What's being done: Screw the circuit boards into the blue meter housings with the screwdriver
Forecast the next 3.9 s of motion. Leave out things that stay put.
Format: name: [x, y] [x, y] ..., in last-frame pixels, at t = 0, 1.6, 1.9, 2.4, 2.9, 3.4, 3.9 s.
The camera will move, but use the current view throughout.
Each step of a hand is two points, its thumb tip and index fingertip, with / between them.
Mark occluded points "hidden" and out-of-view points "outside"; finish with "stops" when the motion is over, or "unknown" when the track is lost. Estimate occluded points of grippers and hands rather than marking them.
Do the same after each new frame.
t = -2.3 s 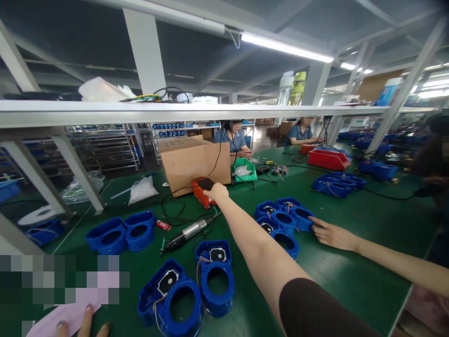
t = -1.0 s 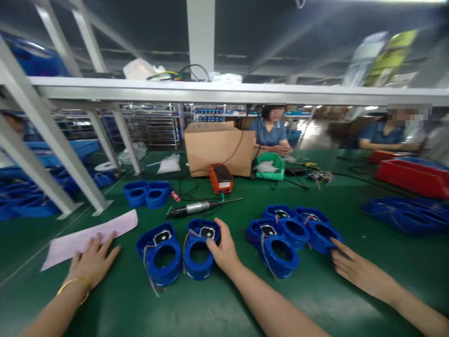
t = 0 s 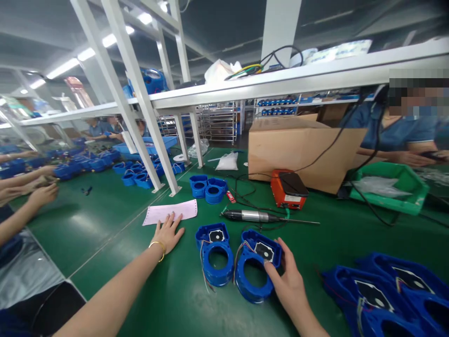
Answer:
blue meter housing with wires: [215, 253] [182, 265] [171, 261] [141, 243] [113, 225] stops
blue meter housing with wires: [257, 265] [249, 307] [229, 304] [192, 298] [199, 293] [202, 284] [196, 280]
black and silver electric screwdriver: [258, 216] [258, 216] [258, 216] [253, 215] [255, 213] [260, 208] [237, 235]
left hand: [183, 230]/[181, 216] [187, 246]/[187, 255] [174, 247]/[176, 253] unknown
right hand: [268, 258]/[279, 241] [250, 299]/[267, 272] [229, 294]/[246, 263] [247, 217]/[248, 208] unknown

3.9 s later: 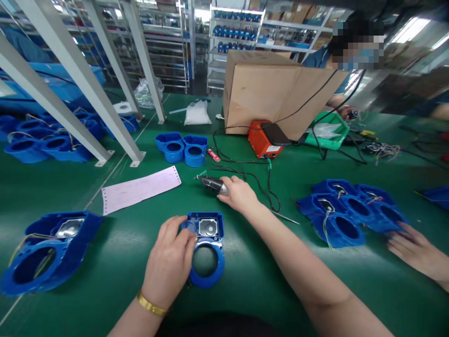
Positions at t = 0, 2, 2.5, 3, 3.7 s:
blue meter housing with wires: [205, 247] [202, 247] [185, 221] [188, 232] [187, 237]
right hand: [220, 194]/[221, 180] [246, 275]/[238, 248] [262, 199]/[261, 190] [219, 198]/[218, 179] [195, 246]/[196, 205]

